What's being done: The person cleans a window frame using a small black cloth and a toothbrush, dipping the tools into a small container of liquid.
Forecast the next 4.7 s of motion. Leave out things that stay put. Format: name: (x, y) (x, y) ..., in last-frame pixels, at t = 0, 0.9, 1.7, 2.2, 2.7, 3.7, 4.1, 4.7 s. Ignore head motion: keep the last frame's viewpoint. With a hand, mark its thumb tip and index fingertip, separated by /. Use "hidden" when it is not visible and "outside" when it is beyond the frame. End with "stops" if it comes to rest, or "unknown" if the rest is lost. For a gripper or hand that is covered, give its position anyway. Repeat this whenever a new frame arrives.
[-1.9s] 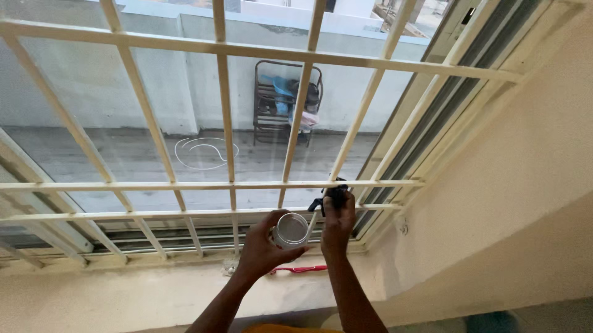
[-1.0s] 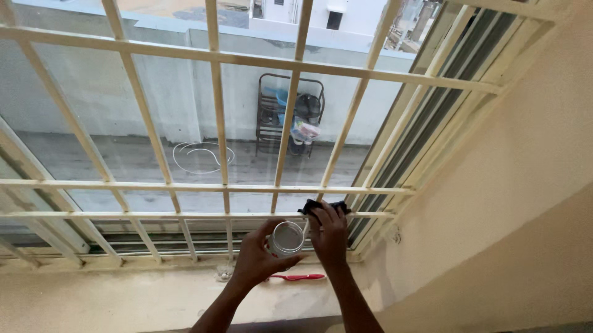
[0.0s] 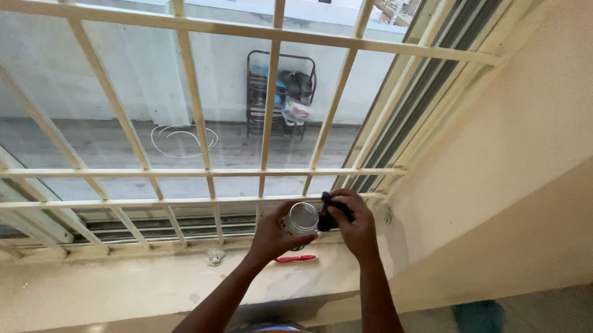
small clear jar: (302, 219) (295, 226) (321, 224) (346, 221) (336, 226) (277, 231) (202, 240) (107, 261)
small black cloth: (335, 212) (352, 192) (331, 221) (373, 214) (383, 188) (303, 229) (217, 234) (122, 240)
left hand: (315, 237)/(303, 203) (309, 244)/(296, 209) (335, 241)/(324, 204) (361, 238)/(347, 203) (352, 243)/(335, 210) (296, 242)/(278, 212) (222, 248)/(205, 219) (129, 265)/(106, 241)
right hand: (331, 207)/(334, 201) (341, 183)/(350, 188) (341, 231)/(325, 222) (370, 222)/(366, 204) (376, 186)/(383, 183) (298, 233)/(285, 218) (221, 237)/(205, 227) (123, 241)/(101, 231)

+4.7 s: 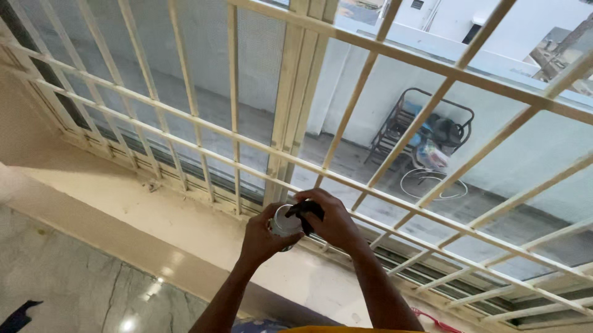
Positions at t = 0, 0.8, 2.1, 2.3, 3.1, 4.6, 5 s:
small clear jar: (286, 222) (250, 212) (304, 220) (294, 218) (297, 219) (329, 231) (348, 235)
small black cloth: (308, 212) (298, 183) (345, 205) (335, 200) (340, 205) (364, 214) (371, 248)
left hand: (301, 234)/(290, 205) (267, 222)/(251, 196) (317, 234)/(307, 207) (307, 232)/(296, 205) (311, 235)/(300, 206) (341, 250)/(333, 214) (358, 256)/(355, 220)
right hand: (307, 213)/(299, 198) (292, 195)/(290, 184) (342, 203)/(344, 195) (335, 210)/(339, 190) (338, 214)/(341, 203) (362, 220)/(361, 216) (374, 255)/(368, 236)

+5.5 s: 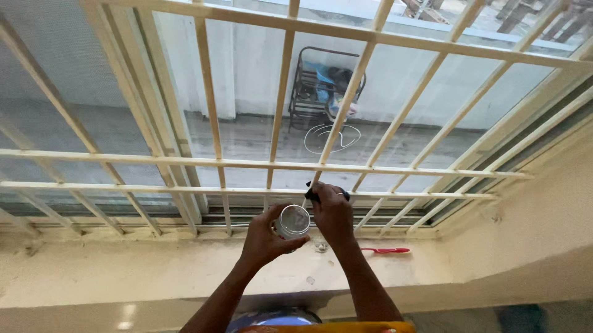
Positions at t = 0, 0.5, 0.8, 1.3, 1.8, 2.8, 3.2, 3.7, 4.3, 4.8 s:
small clear jar: (293, 222) (299, 225) (313, 224) (321, 224) (310, 221) (303, 219) (315, 219) (329, 223) (333, 221) (342, 222)
small black cloth: (322, 193) (338, 192) (348, 214) (345, 220) (363, 188) (336, 194) (359, 201) (354, 221) (378, 196) (372, 199)
left hand: (307, 240)/(294, 205) (311, 243)/(299, 208) (325, 243)/(314, 206) (334, 244)/(324, 210) (324, 237)/(311, 206) (316, 235)/(303, 203) (327, 238)/(314, 204) (342, 242)/(332, 208) (346, 239)/(335, 207) (352, 241)/(342, 207)
right hand: (314, 198)/(316, 189) (334, 198)/(333, 189) (351, 220)/(344, 210) (343, 225)/(329, 215) (355, 184)/(370, 181) (321, 199)/(321, 198) (349, 206)/(354, 193) (350, 220)/(341, 212) (369, 199)/(373, 191) (368, 201)/(372, 191)

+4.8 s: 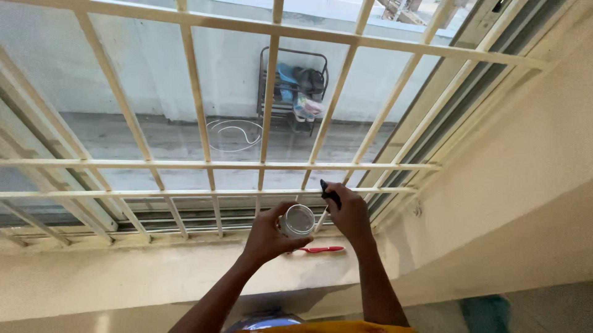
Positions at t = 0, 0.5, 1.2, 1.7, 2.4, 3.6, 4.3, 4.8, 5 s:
small clear jar: (298, 222) (330, 219) (348, 218) (345, 219) (363, 220) (376, 222) (325, 224) (241, 234) (195, 242)
small black cloth: (331, 196) (343, 218) (379, 192) (379, 183) (381, 218) (428, 185) (357, 219) (266, 224) (232, 225)
left hand: (308, 240)/(298, 207) (345, 237)/(334, 202) (362, 235)/(347, 204) (361, 235)/(345, 205) (380, 236)/(365, 203) (391, 241)/(376, 207) (340, 241)/(324, 209) (261, 242)/(238, 218) (217, 245)/(187, 227)
right hand: (327, 198)/(330, 187) (343, 225)/(335, 213) (375, 191)/(379, 186) (364, 195)/(365, 189) (382, 224)/(369, 209) (417, 191)/(423, 184) (353, 221)/(345, 213) (259, 230)/(251, 224) (234, 223)/(222, 220)

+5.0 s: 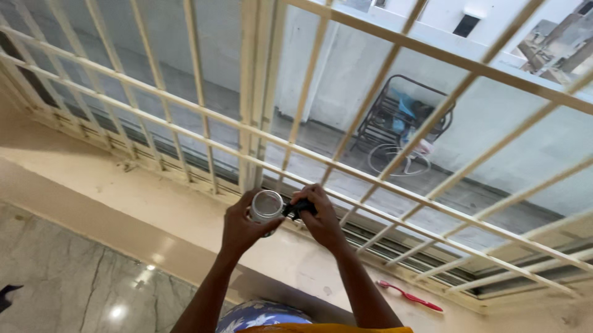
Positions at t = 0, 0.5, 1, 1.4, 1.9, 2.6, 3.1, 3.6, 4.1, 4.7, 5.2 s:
small clear jar: (267, 207) (234, 207) (240, 205) (250, 204) (280, 209) (304, 212) (306, 205) (305, 208) (307, 208) (328, 221) (322, 218)
small black cloth: (300, 208) (273, 214) (309, 182) (283, 203) (309, 220) (343, 227) (319, 211) (332, 192) (316, 227) (357, 233) (353, 235)
left hand: (282, 219)/(266, 193) (251, 216)/(236, 191) (255, 215)/(243, 191) (264, 216)/(253, 194) (290, 224)/(281, 194) (314, 227)/(307, 201) (316, 222)/(308, 194) (316, 222)/(310, 196) (319, 225)/(312, 197) (334, 238)/(330, 207) (332, 234)/(325, 204)
right hand: (302, 208)/(295, 200) (276, 215)/(281, 204) (304, 195)/(310, 184) (288, 206)/(292, 209) (322, 217)/(321, 201) (353, 221)/(358, 212) (319, 218)/(325, 216) (337, 198)/(344, 190) (315, 222)/(321, 217) (362, 232)/(357, 220) (363, 229)/(363, 219)

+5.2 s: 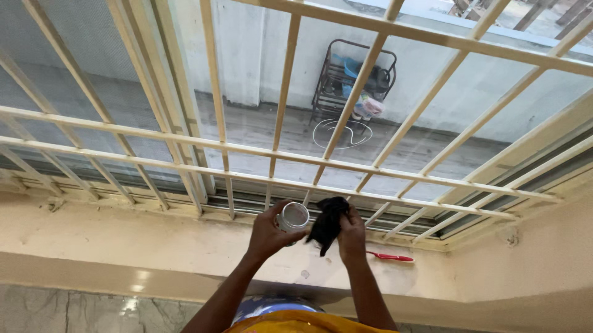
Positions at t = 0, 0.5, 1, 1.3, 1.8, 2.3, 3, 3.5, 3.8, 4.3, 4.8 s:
small clear jar: (294, 217) (283, 216) (289, 214) (297, 219) (313, 221) (326, 225) (331, 224) (329, 223) (324, 223) (322, 222) (320, 223)
small black cloth: (328, 222) (303, 222) (306, 218) (314, 221) (355, 230) (348, 234) (351, 227) (358, 219) (363, 228) (341, 202) (333, 231)
left hand: (307, 232)/(293, 202) (298, 232)/(284, 202) (302, 231)/(289, 203) (311, 234)/(299, 201) (326, 240)/(317, 204) (339, 245)/(334, 207) (343, 247)/(337, 209) (342, 242)/(335, 209) (336, 241)/(327, 208) (334, 240)/(326, 207) (331, 242)/(324, 210)
right hand: (336, 213)/(334, 204) (301, 219)/(305, 217) (302, 216)/(308, 209) (316, 220)/(315, 210) (357, 224)/(352, 210) (344, 227)/(330, 226) (345, 227)/(342, 222) (357, 221)/(350, 207) (364, 216)/(367, 216) (339, 203)/(346, 201) (324, 231)/(327, 224)

